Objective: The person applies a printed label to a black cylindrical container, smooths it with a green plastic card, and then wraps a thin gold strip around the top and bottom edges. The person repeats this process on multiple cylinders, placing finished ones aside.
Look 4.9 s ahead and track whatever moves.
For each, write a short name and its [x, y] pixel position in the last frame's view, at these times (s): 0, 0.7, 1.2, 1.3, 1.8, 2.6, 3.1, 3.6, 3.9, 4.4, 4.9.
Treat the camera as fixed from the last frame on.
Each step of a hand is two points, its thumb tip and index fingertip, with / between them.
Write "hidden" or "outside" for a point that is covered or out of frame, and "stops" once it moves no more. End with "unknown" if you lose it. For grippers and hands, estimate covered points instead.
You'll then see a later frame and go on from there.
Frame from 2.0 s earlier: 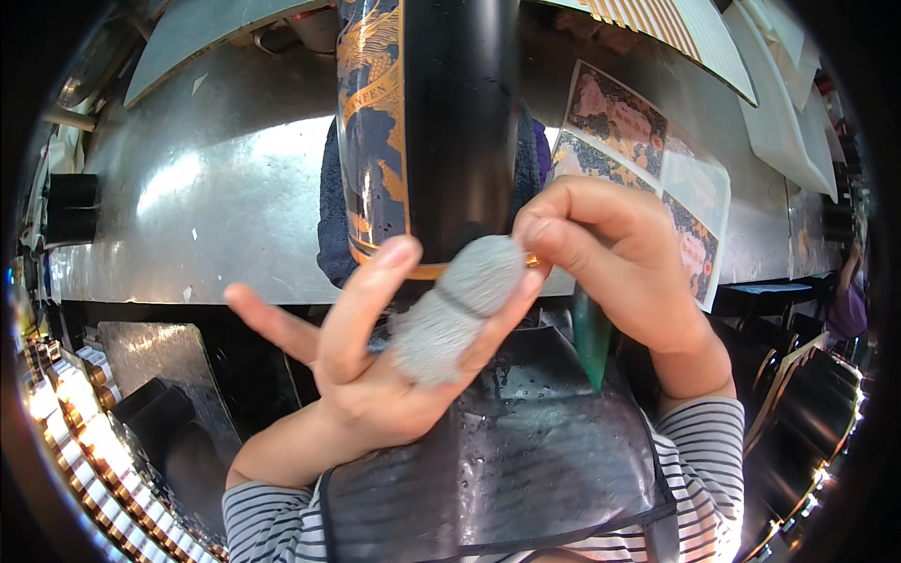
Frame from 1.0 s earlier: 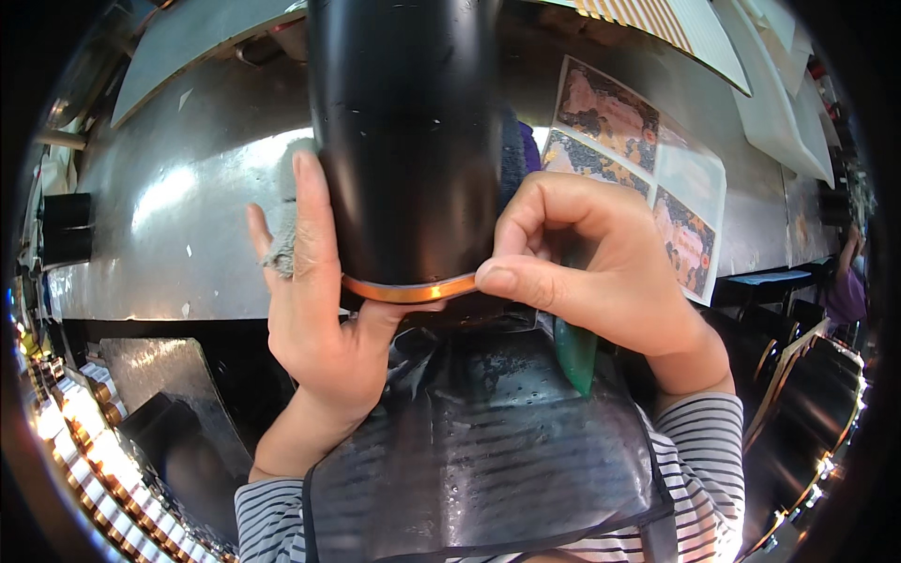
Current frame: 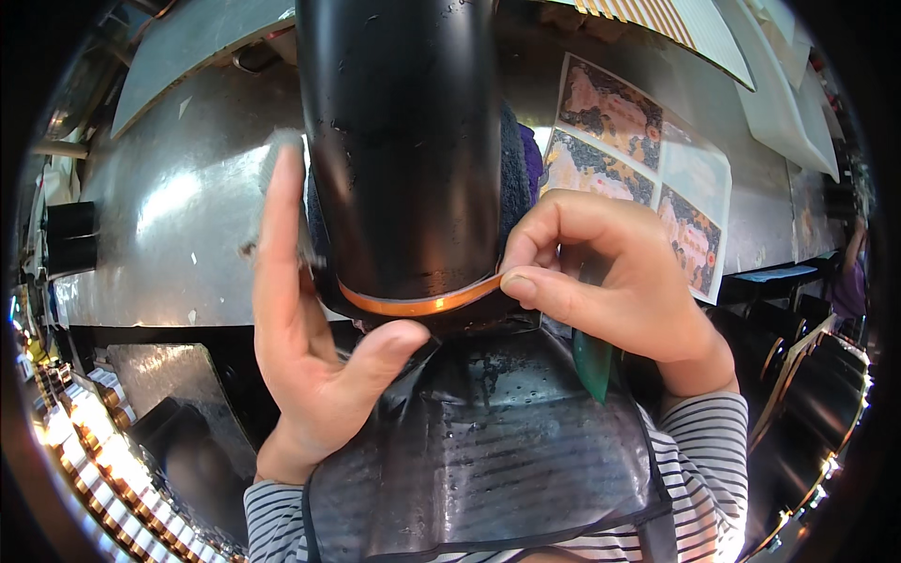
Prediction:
black cylindrical bottle: [403, 141] [384, 112] [394, 135] [395, 136] [395, 121] [386, 102] [370, 112] [373, 110] [364, 116] [380, 126] [391, 117]
green plastic card: [593, 359] [579, 342] hidden hidden hidden [551, 274] [524, 312] [502, 324] [547, 289] [528, 344] [589, 252]
thin gold strip: [422, 305] [441, 296] [423, 307] [423, 306] [404, 302] [412, 278] [399, 294] [400, 302] [410, 297] [413, 299] [392, 293]
left hand: [390, 303]/[287, 175] [431, 288]/[410, 197] [404, 290]/[281, 145] [405, 292]/[293, 143] [441, 301]/[305, 137] [403, 264]/[307, 136] [410, 258]/[303, 101] [432, 261]/[309, 79] [427, 276]/[270, 127] [418, 281]/[268, 146] [416, 351]/[454, 327]
right hand: [512, 282]/[521, 276] [543, 268]/[526, 232] [537, 322]/[489, 278] [539, 323]/[491, 279] [544, 284]/[512, 240] [547, 253]/[557, 241] [543, 281]/[554, 262] [521, 298]/[536, 275] [546, 266]/[557, 253] [546, 311]/[567, 289] [601, 291]/[620, 289]

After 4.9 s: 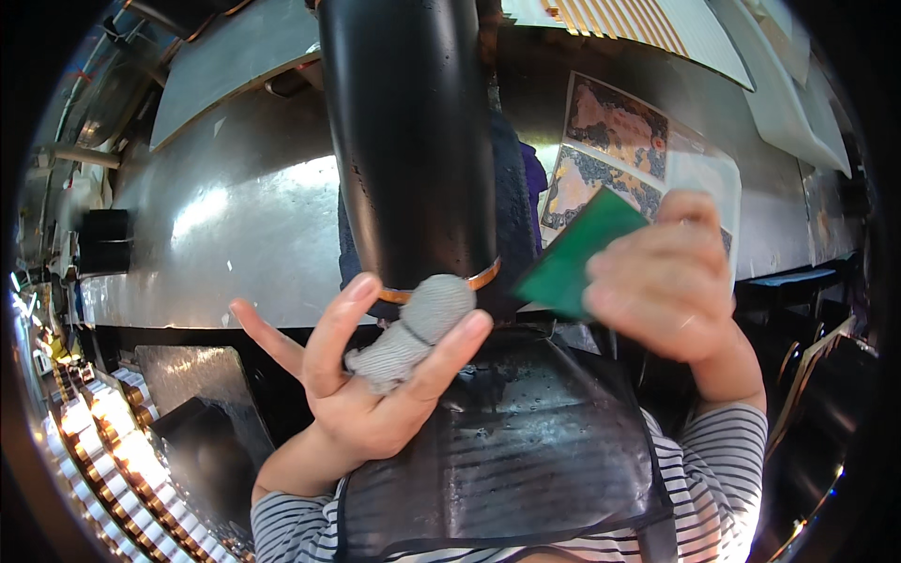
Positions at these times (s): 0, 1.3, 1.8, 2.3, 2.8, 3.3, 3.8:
black cylindrical bottle: [411, 141] [148, 66] [145, 56] stops
black cylindrical bottle: [104, 225] [104, 225] [112, 222] [118, 222] [185, 263] [385, 150] [386, 158]
green plastic card: [580, 256] [702, 69] [715, 48] [723, 33] [782, 162] [706, 263] [690, 164]
printed blue and gold label: [617, 125] [617, 125] [617, 125] [617, 125] [617, 125] [617, 125] [650, 136]
left hand: [429, 349]/[461, 326] [119, 7]/[108, 18] [79, 217]/[70, 226] [98, 209]/[98, 210] [66, 257]/[79, 273] outside [307, 90]/[281, 41]
right hand: [595, 293]/[606, 288] [707, 57]/[722, 58] unknown

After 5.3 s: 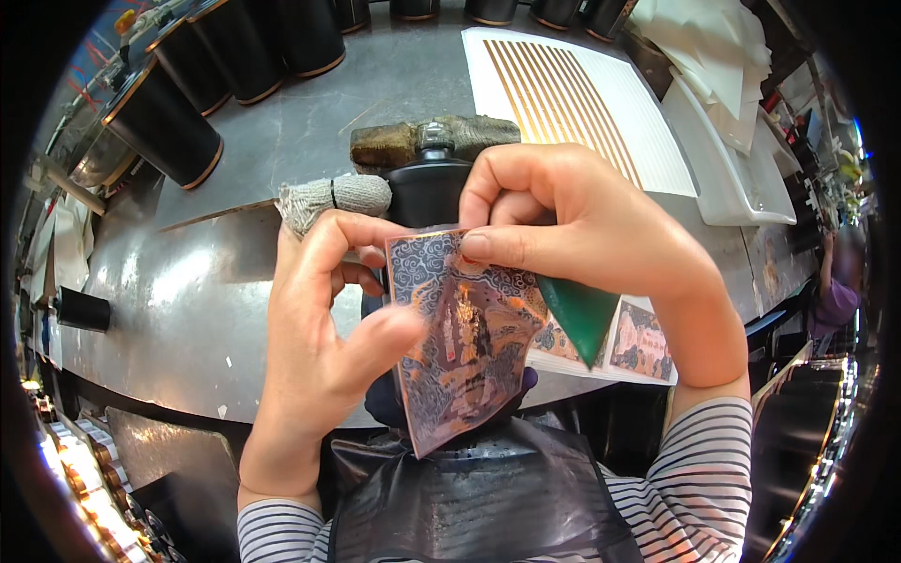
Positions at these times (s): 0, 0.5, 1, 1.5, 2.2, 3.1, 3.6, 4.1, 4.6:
green plastic card: [579, 312] [567, 279] [558, 363] [547, 418] [527, 287] [557, 377] [548, 382] [556, 360] [557, 360]
printed blue and gold label: [458, 335] [452, 298] [444, 288] [442, 286] [434, 297] [441, 292] [439, 288] [434, 293] [432, 297]
left hand: [402, 285]/[395, 252] [377, 204]/[358, 225] [380, 296]/[369, 303] [396, 371]/[380, 379] [353, 197]/[360, 204] [389, 339]/[347, 192] [402, 421]/[362, 230] [403, 327]/[345, 191] [391, 323]/[337, 191]
right hand: [484, 256]/[486, 235] [495, 212]/[515, 211] [506, 291]/[509, 287] [502, 369]/[510, 367] [495, 195]/[500, 209] [497, 382]/[503, 206] [489, 393]/[489, 217] [480, 365]/[493, 186] [486, 373]/[484, 187]

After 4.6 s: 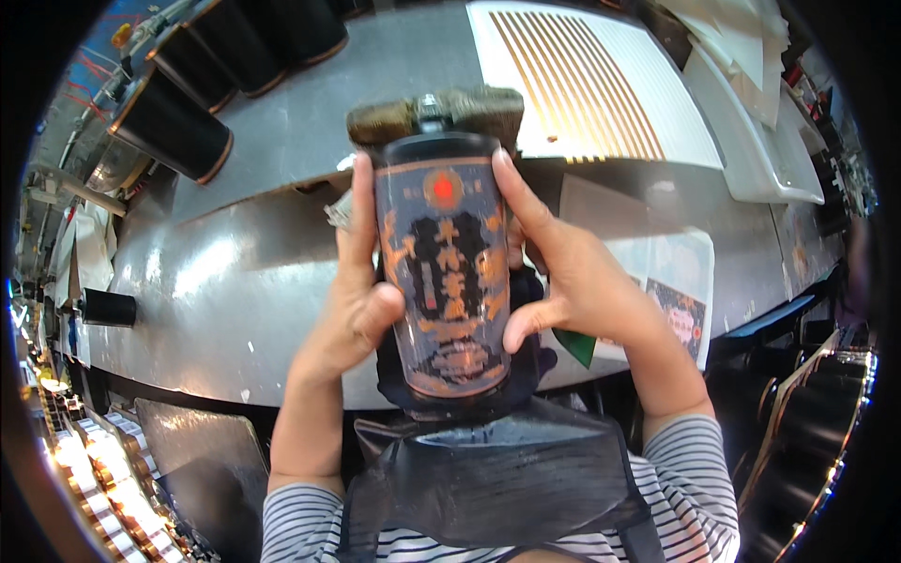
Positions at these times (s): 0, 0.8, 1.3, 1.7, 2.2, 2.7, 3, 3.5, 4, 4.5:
black cylindrical bottle: [443, 267] [451, 263] [459, 268] [466, 265] [466, 265] [458, 267] [449, 263] [446, 260] [439, 266] [439, 258]
green plastic card: [576, 343] [542, 338] [518, 334] [386, 423] [433, 429] [483, 433] [448, 320] [453, 457] [559, 140] [495, 413]
printed blue and gold label: [446, 274] [450, 271] [450, 271] [450, 271] [450, 271] [482, 265] [463, 256] [446, 262] [427, 267] [424, 265]
left hand: [400, 303]/[348, 169] [410, 428]/[389, 254] [473, 390]/[393, 268] [348, 342]/[342, 284] [359, 344]/[364, 292] [478, 383]/[371, 268] [467, 397]/[369, 274] [466, 369]/[366, 269] [455, 374]/[382, 297] [453, 365]/[381, 291]
right hand: [503, 355]/[498, 158] [555, 335]/[532, 171] [550, 324]/[536, 295] [472, 315]/[446, 304] [475, 171]/[494, 132] [519, 464]/[490, 454] [512, 344]/[508, 330] [520, 470]/[502, 460] [501, 212]/[493, 183] [534, 438]/[527, 449]

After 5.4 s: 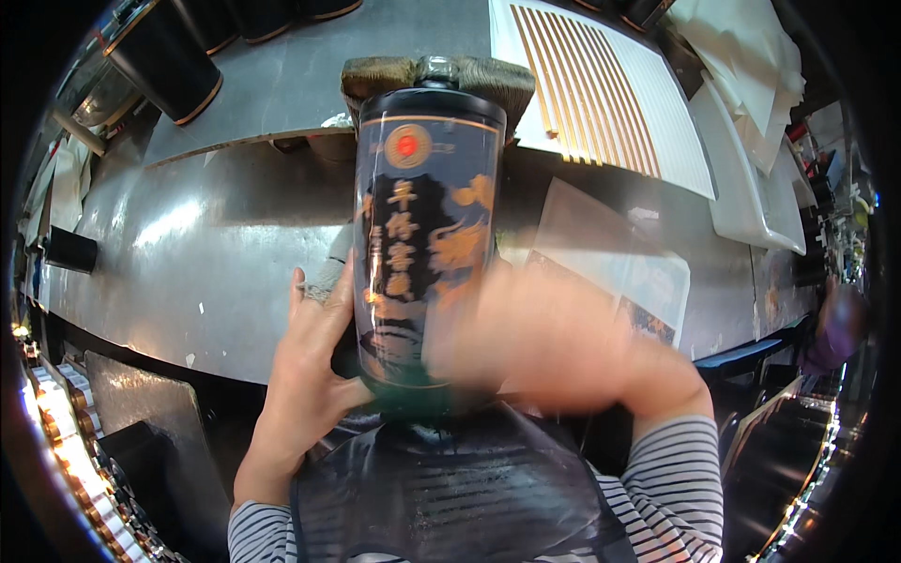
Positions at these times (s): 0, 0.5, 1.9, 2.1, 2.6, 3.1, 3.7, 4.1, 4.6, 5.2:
black cylindrical bottle: [425, 239] [443, 246] [445, 227] [445, 227] [445, 227] [445, 227] [445, 227] [445, 227] [445, 227] [426, 230]
green plastic card: [411, 387] [529, 109] [673, 239] [692, 268] [684, 359] [640, 280] [601, 212] [590, 206] [591, 210] [591, 215]
printed blue and gold label: [415, 246] [454, 249] [466, 184] [466, 184] [466, 184] [466, 184] [466, 184] [466, 184] [466, 184] [451, 243]
thin gold strip: hidden hidden [643, 102] [675, 141] [592, 316] [472, 180] [449, 132] [445, 129] [443, 134] [441, 140]
left hand: [391, 373]/[357, 263] [411, 376]/[357, 243] [469, 261]/[504, 241] [589, 284]/[596, 262] [595, 272]/[584, 327] [401, 164]/[388, 182] [392, 122]/[366, 127] [388, 113]/[365, 109] [393, 99]/[402, 79] [444, 204]/[374, 123]
right hand: [466, 357]/[445, 330] [551, 146]/[563, 115] [663, 194]/[675, 170] [684, 219]/[697, 220] [621, 288]/[588, 240] [546, 189]/[551, 181] [510, 140]/[529, 139] [501, 142]/[536, 138] [507, 140]/[544, 138] [505, 138]/[535, 143]

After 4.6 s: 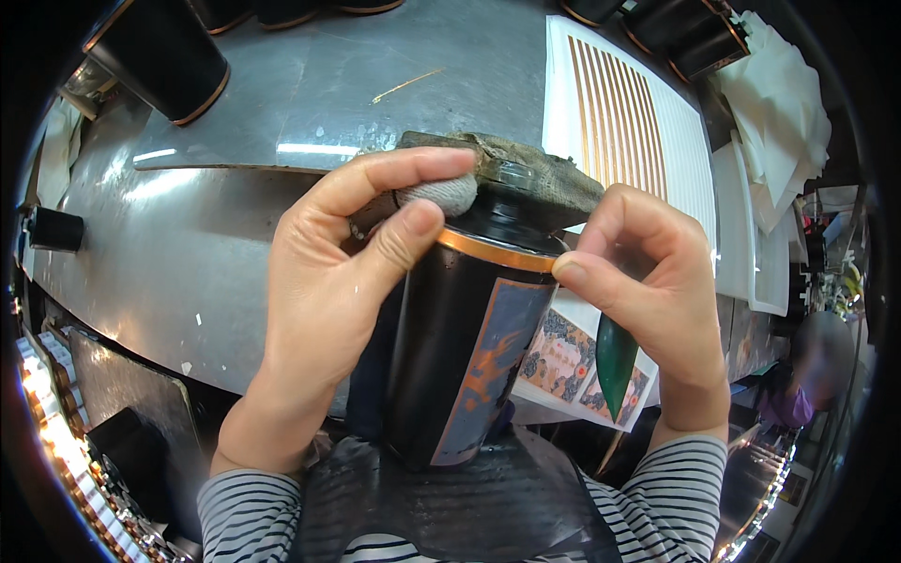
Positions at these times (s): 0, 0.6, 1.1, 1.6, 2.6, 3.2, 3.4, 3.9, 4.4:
black cylindrical bottle: [465, 345] [461, 343] [476, 312] [475, 346] [474, 340] [477, 348] [486, 351] [474, 352] [466, 342]
green plastic card: [614, 362] [611, 357] [632, 339] [629, 347] [637, 339] [634, 345] [635, 343] [632, 347] [624, 364]
printed blue and gold label: [493, 369] [489, 372] [491, 368] [493, 365] hidden [418, 287] hidden hidden hidden
thin gold strip: [496, 253] [486, 244] [526, 241] [547, 253] [520, 235] [572, 256] [579, 250] [568, 256] [506, 236]
left hand: [450, 211]/[454, 161] [490, 342]/[413, 206] [522, 346]/[592, 265] [458, 355]/[496, 256] [524, 353]/[592, 258] [480, 352]/[552, 277] [530, 375]/[566, 239] [469, 356]/[534, 266] [472, 357]/[405, 214]
right hand: [555, 267]/[591, 270] [554, 263]/[579, 267] [618, 215]/[585, 251] [598, 248]/[580, 266] [620, 235]/[597, 255] [605, 247]/[593, 256] [606, 245]/[592, 252] [606, 251]/[595, 264] [582, 267]/[583, 265]

